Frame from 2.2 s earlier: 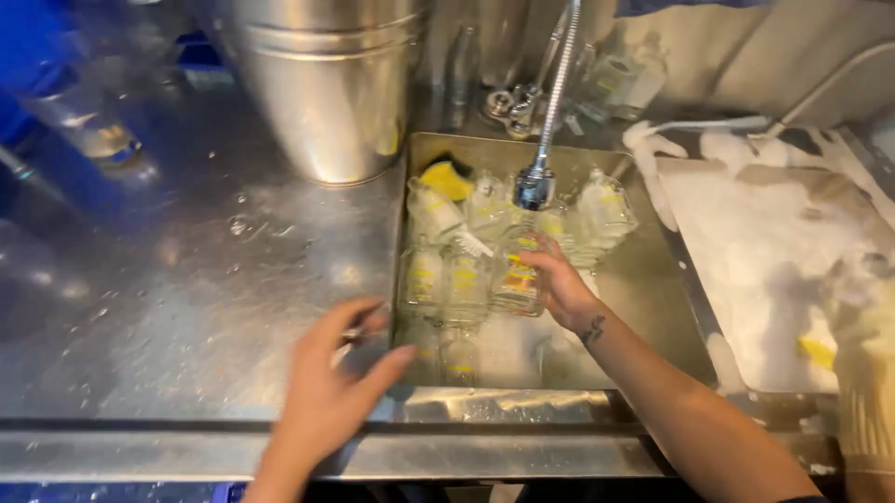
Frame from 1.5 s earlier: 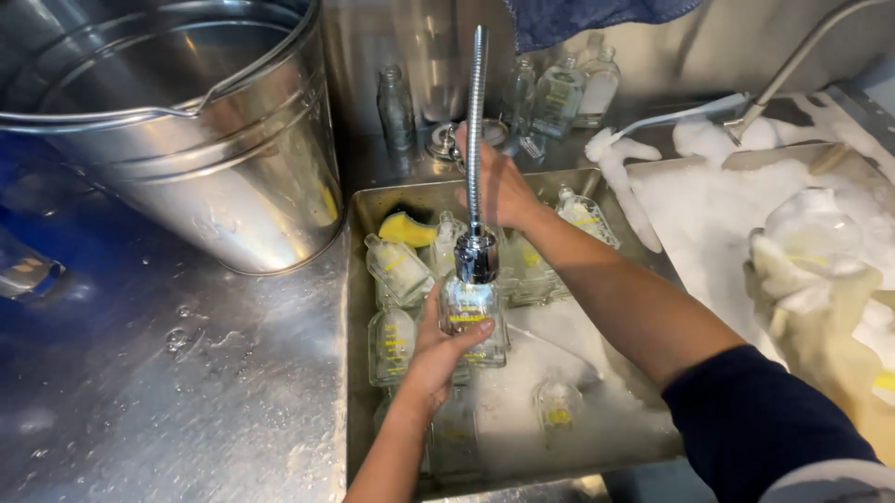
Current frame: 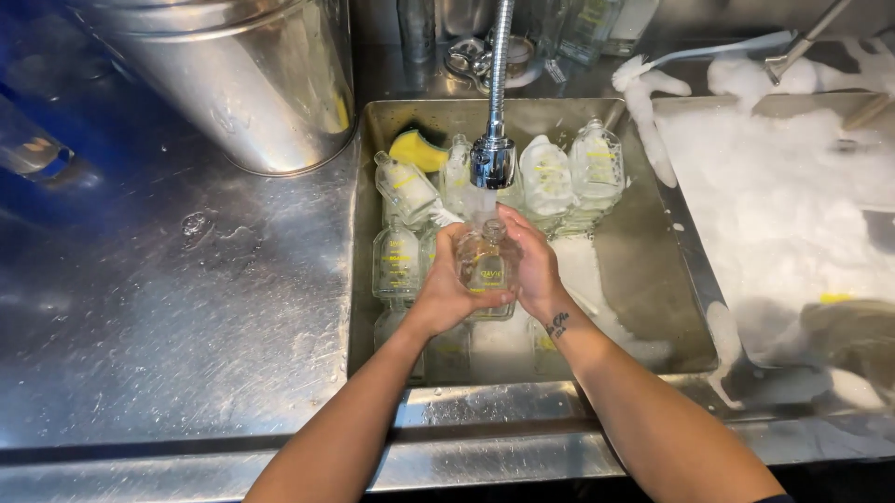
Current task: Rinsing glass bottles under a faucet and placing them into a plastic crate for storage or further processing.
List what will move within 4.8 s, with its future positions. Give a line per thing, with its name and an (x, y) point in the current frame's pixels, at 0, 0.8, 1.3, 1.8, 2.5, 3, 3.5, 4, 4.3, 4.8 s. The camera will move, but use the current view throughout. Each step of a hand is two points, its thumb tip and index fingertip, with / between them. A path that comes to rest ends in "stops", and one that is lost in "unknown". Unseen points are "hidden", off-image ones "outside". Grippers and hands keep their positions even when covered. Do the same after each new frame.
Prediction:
pair of soapy clear glass bottles with yellow print: (596, 163) (597, 164) (587, 162) (613, 160) (623, 164) (627, 177) (609, 183) (604, 186) stops
left hand: (520, 298)/(476, 230) (520, 301)/(484, 225) (509, 296)/(471, 220) (508, 299)/(470, 224) (504, 300)/(466, 225) (506, 307)/(472, 231) (500, 303)/(461, 231) (497, 292)/(455, 232) stops
right hand: (514, 225)/(497, 211) (613, 161)/(621, 189) (600, 159)/(619, 191) (642, 142)/(628, 181) (639, 198)/(619, 172) (639, 184)/(611, 160) (617, 188)/(604, 170) (611, 181)/(599, 161) stops

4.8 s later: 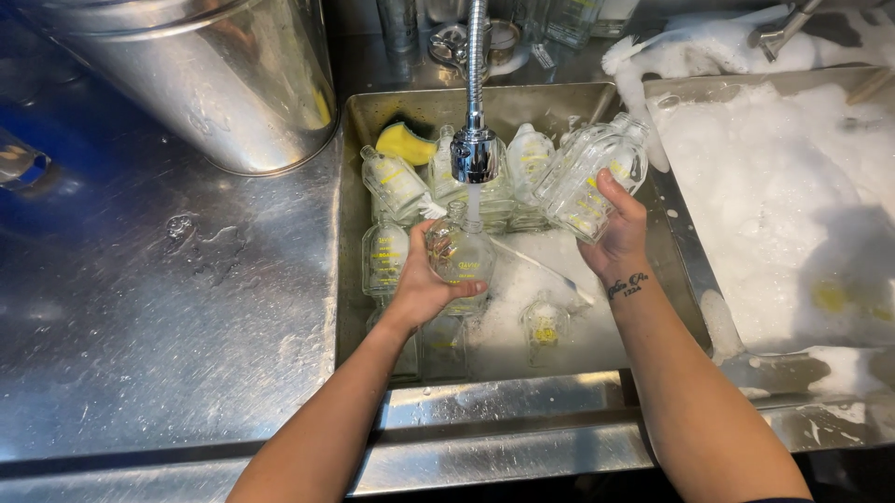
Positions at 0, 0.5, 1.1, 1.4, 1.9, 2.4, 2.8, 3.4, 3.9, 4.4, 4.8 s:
pair of clear glass bottles with yellow print: (460, 254) (464, 256) (464, 256) (463, 252) (497, 228) (401, 226) (411, 211) (422, 211) stops
pair of soapy clear glass bottles with yellow print: (593, 175) (594, 175) (594, 175) (593, 172) (619, 175) (474, 254) (483, 264) stops
left hand: (487, 285)/(441, 223) (491, 286)/(449, 224) (488, 282)/(442, 221) (487, 278)/(441, 220) (524, 239)/(482, 180) (363, 276)/(394, 183) (361, 232)/(423, 171) (376, 214)/(440, 176) (383, 207)/(450, 174) (378, 203)/(445, 175) (378, 197)/(447, 171)
right hand: (600, 170)/(588, 152) (598, 173)/(587, 150) (600, 176)/(591, 156) (598, 171)/(590, 152) (622, 169)/(611, 154) (481, 298)/(485, 220) (481, 305)/(483, 221) (481, 304)/(485, 228) (485, 303)/(484, 226) (486, 308)/(486, 234) (486, 308)/(486, 238)

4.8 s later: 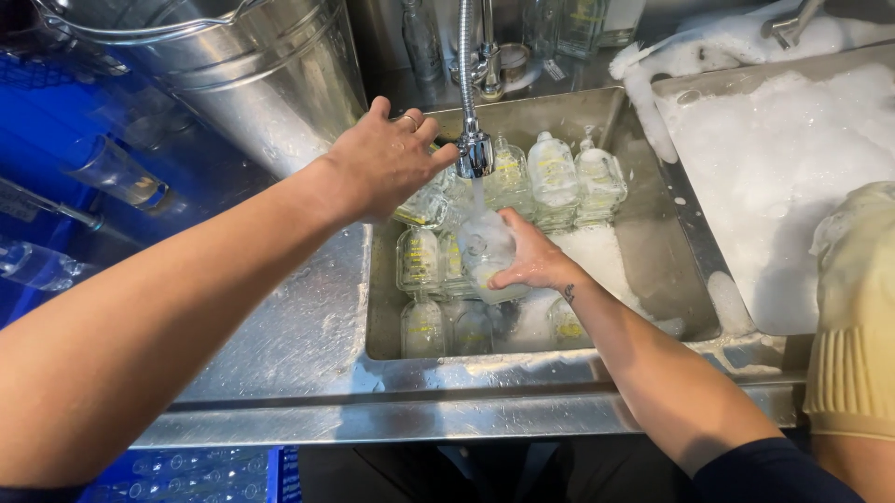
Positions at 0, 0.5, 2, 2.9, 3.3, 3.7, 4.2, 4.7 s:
pair of clear glass bottles with yellow print: (417, 193) (417, 187) (381, 152) (357, 180) (365, 179) (364, 180) (363, 183) (372, 193)
left hand: (379, 183)/(436, 160) (388, 187)/(436, 152) (404, 190)/(457, 157) (345, 187)/(398, 179) (370, 190)/(413, 170) stops
right hand: (491, 289)/(491, 227) (487, 284)/(491, 220) (482, 278)/(513, 204) (485, 270)/(507, 215) (480, 269)/(507, 211) (481, 270)/(504, 212) (471, 289)/(487, 222) (473, 281)/(491, 218)

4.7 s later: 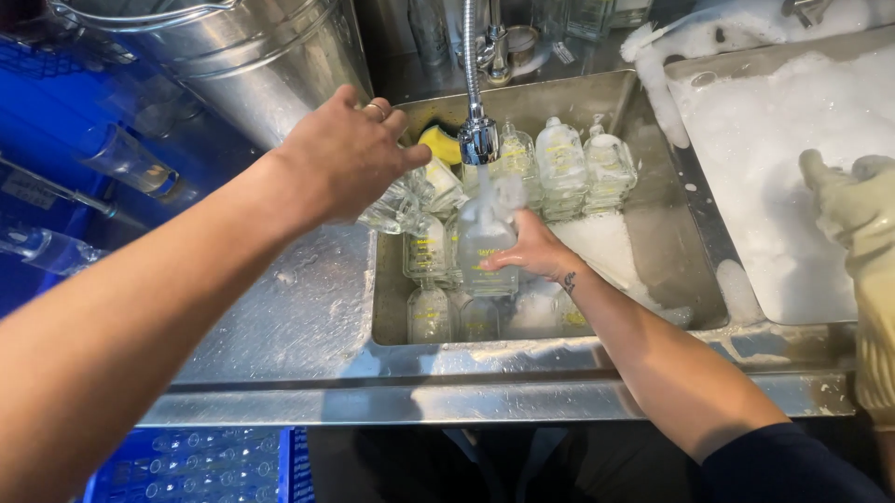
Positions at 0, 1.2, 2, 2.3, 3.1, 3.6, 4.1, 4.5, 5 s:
pair of clear glass bottles with yellow print: (378, 179) (437, 227) (478, 236) stops
pair of soapy clear glass bottles with yellow print: (488, 249) (536, 225) (607, 215) (622, 200) (598, 236) (594, 195) (620, 216) (629, 249) (635, 250)
left hand: (376, 181)/(418, 155) (438, 216)/(409, 204) (494, 258)/(474, 205) (498, 265)/(474, 214) (500, 254)/(472, 209) (498, 252)/(469, 204) (500, 254)/(475, 207) stops
right hand: (479, 267)/(498, 204) (547, 181)/(532, 198) (643, 203)/(608, 203) (660, 184)/(616, 180) (633, 206)/(592, 203) (641, 175)/(601, 176) (656, 213)/(608, 206) (673, 220)/(627, 209) (674, 223)/(627, 210)

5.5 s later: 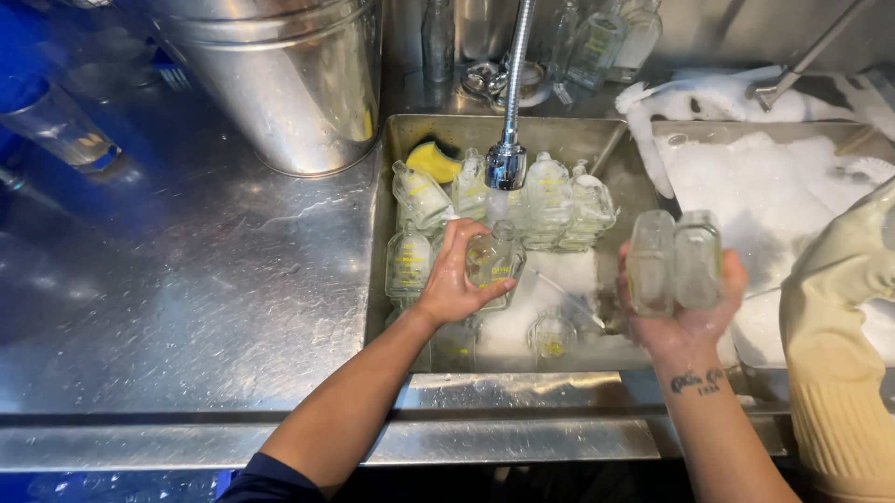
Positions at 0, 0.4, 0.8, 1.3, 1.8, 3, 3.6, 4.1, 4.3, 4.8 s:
pair of clear glass bottles with yellow print: (494, 261) (488, 258) (489, 255) (489, 256) (490, 257) (494, 256) (454, 208) (455, 198) (459, 202) (460, 187)
pair of soapy clear glass bottles with yellow print: (674, 261) (644, 267) (640, 266) (649, 263) (644, 264) (620, 269) (503, 262) (501, 272) stops
left hand: (511, 282)/(491, 234) (511, 277)/(484, 226) (510, 276)/(485, 225) (510, 278)/(486, 225) (511, 277)/(487, 226) (512, 274)/(511, 226) (425, 232)/(493, 215) (424, 229)/(486, 218) (428, 228)/(492, 224) (448, 202)/(496, 222)
right hand: (732, 253)/(657, 222) (689, 238)/(634, 228) (688, 252)/(640, 242) (692, 259)/(641, 248) (689, 249)/(636, 244) (655, 241)/(625, 241) (501, 298)/(507, 222) (505, 305)/(498, 231) stops

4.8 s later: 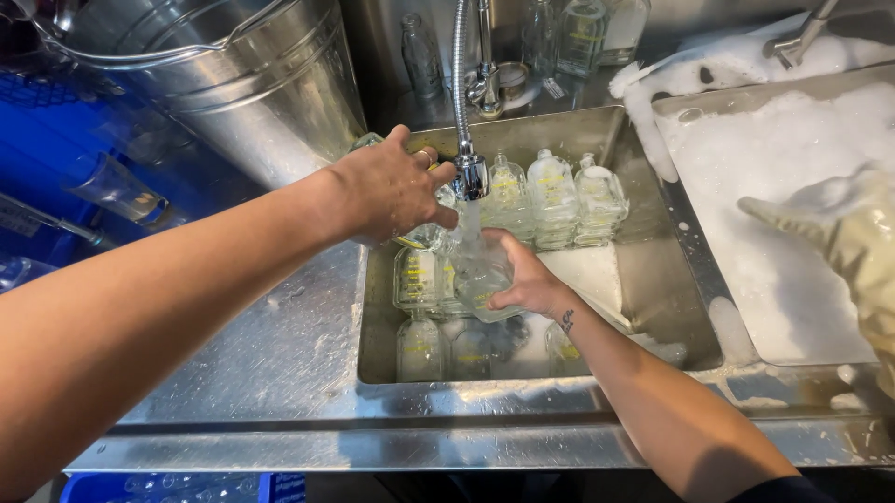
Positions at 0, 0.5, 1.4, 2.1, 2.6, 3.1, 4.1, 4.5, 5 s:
pair of clear glass bottles with yellow print: (403, 198) (402, 194) (410, 187) (406, 187) (343, 199) (347, 208) (360, 240) (357, 237) (362, 269)
pair of soapy clear glass bottles with yellow print: (482, 275) (483, 274) (487, 276) (487, 274) (488, 273) (492, 266) stops
left hand: (390, 214)/(448, 227) (396, 217)/(446, 233) (397, 204)/(441, 228) (398, 207)/(437, 229) (359, 217)/(380, 227) (376, 225)/(381, 229) (352, 266)/(386, 267) (351, 269)/(393, 263) (356, 293)/(414, 257)
right hand: (488, 309)/(476, 238) (491, 304)/(485, 235) (491, 311)/(479, 239) (490, 310)/(482, 240) (489, 307)/(485, 236) (482, 289)/(497, 226) (483, 286)/(501, 222) (488, 285)/(502, 223) (490, 284)/(502, 223)

